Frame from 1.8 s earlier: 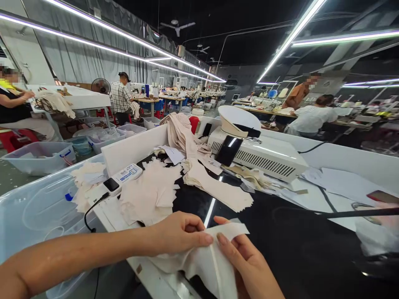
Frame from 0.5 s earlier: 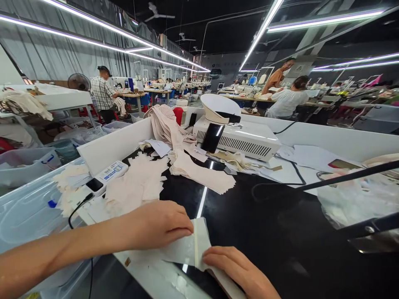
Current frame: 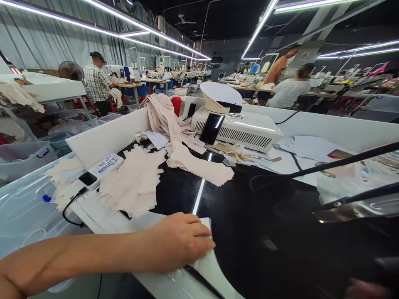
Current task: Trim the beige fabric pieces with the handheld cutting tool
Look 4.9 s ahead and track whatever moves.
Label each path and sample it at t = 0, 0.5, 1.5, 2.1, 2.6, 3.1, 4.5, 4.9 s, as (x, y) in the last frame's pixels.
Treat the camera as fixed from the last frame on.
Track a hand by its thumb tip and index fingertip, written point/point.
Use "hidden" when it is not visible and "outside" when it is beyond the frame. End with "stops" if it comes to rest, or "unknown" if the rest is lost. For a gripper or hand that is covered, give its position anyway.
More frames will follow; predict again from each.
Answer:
beige fabric piece: (190, 259) (195, 275) (192, 273) (190, 268) (189, 266) (189, 269) (187, 271) (187, 229)
black handheld electric cutter: (365, 214) (340, 206) (298, 193) (294, 189) (292, 188) (291, 190) (284, 187) (329, 218)
left hand: (200, 250)/(204, 251) (222, 265)/(218, 252) (225, 269)/(219, 250) (225, 258)/(219, 244) (226, 255)/(217, 244) (223, 260)/(216, 245) (218, 261)/(213, 244) (197, 221)/(199, 213)

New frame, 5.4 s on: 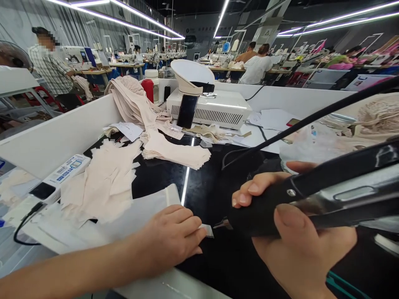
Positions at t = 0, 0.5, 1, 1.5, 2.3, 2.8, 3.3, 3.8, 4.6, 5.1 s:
black handheld electric cutter: (321, 193) (320, 187) (319, 186) (327, 189) (330, 201) (317, 207) (291, 183) (283, 180) (290, 191) (280, 193)
left hand: (205, 246)/(201, 232) (202, 243)/(199, 228) (203, 244)/(200, 227) (201, 244)/(201, 227) (184, 220)/(190, 227) (181, 220)/(186, 227) (183, 223)/(187, 230) (187, 226)/(190, 231) (182, 224)/(187, 231) (184, 222)/(187, 229)
right hand: (259, 189)/(284, 168) (263, 189)/(278, 165) (263, 187)/(276, 165) (265, 186)/(279, 166) (260, 193)/(282, 177) (264, 200)/(282, 178) (249, 187)/(284, 158) (233, 179)/(256, 163) (250, 184)/(266, 164) (242, 191)/(259, 167)

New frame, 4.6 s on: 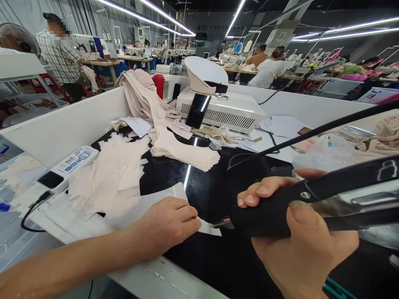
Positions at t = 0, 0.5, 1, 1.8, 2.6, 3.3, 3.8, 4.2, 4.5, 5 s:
beige fabric piece: (161, 200) (161, 200) (161, 199) (178, 238) (178, 232) stops
black handheld electric cutter: (324, 201) (313, 202) (334, 212) (343, 174) (339, 180) (332, 180) (331, 179) (333, 179) (331, 180) (331, 176)
left hand: (187, 222)/(191, 230) (189, 221)/(192, 227) (189, 219)/(194, 226) (184, 217)/(178, 223) (192, 229)/(202, 210) (193, 232)/(205, 204) (196, 232)/(196, 212) (192, 231)/(200, 206) (193, 230)/(200, 211) (194, 229)/(202, 212)
right hand: (280, 190)/(292, 170) (271, 196)/(285, 173) (280, 197)/(295, 177) (267, 172)/(282, 164) (268, 176)/(275, 167) (257, 175)/(279, 166) (263, 176)/(276, 165) (262, 178)/(276, 165) (261, 178)/(275, 165) (264, 176)/(275, 161)

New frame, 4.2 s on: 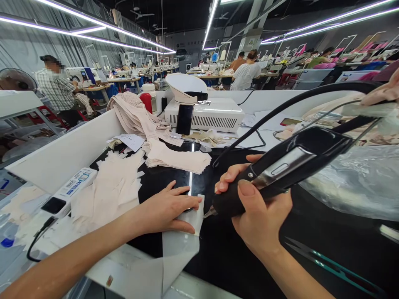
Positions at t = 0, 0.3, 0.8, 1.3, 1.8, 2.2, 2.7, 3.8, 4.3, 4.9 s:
beige fabric piece: (181, 242) (181, 241) (182, 241) (183, 241) (183, 241) (186, 252) (185, 228) (181, 235) stops
black handheld electric cutter: (284, 166) (283, 167) (280, 164) (279, 170) (280, 180) (286, 173) (288, 178) (251, 161) (240, 156) (233, 153)
left hand: (196, 238)/(201, 210) (196, 237)/(201, 216) (197, 235)/(203, 216) (196, 234)/(206, 216) (197, 234)/(206, 213) (184, 231)/(182, 243) (176, 220)/(188, 226) (188, 213)/(192, 211) stops
right hand: (233, 174)/(246, 161) (232, 174)/(246, 161) (232, 172)/(245, 158) (227, 176)/(241, 163) (228, 187)/(240, 171) (240, 178)/(253, 163) (242, 181)/(253, 164) unknown

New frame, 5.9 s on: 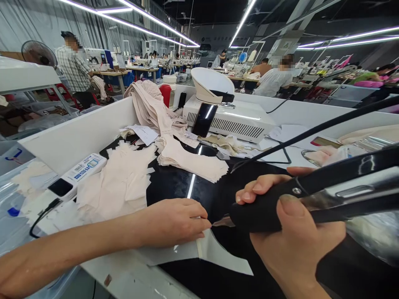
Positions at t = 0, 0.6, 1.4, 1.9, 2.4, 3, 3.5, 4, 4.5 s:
beige fabric piece: (187, 248) (187, 246) (185, 237) (168, 218) (168, 223) (170, 225) (172, 223) (168, 231) (196, 195)
black handheld electric cutter: (324, 191) (312, 192) (350, 222) (359, 237) (351, 224) (338, 210) (325, 207) (336, 194) hidden
left hand: (205, 234)/(203, 229) (192, 232)/(201, 237) (195, 230)/(199, 232) (202, 240)/(202, 246) (201, 246)/(208, 250) (207, 249)/(212, 254) (212, 255)/(212, 251) (218, 231)/(204, 238) (206, 153)/(207, 152)
right hand: (272, 183)/(288, 172) (252, 187)/(276, 178) (295, 210)/(314, 196) (315, 231)/(319, 208) (299, 219)/(314, 203) (268, 199)/(298, 192) (264, 194)/(290, 189) unknown

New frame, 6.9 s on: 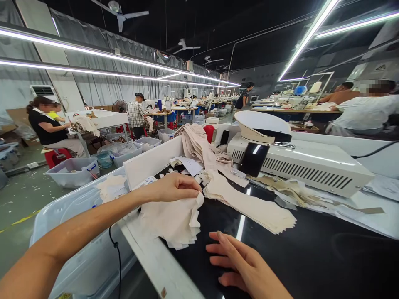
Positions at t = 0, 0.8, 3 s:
beige fabric piece: (171, 212) (217, 244) (209, 258)
left hand: (202, 197)/(197, 199) (199, 223)/(193, 221) (243, 248)/(210, 241)
right hand: (210, 228)/(207, 235) (242, 238)/(226, 233) unknown

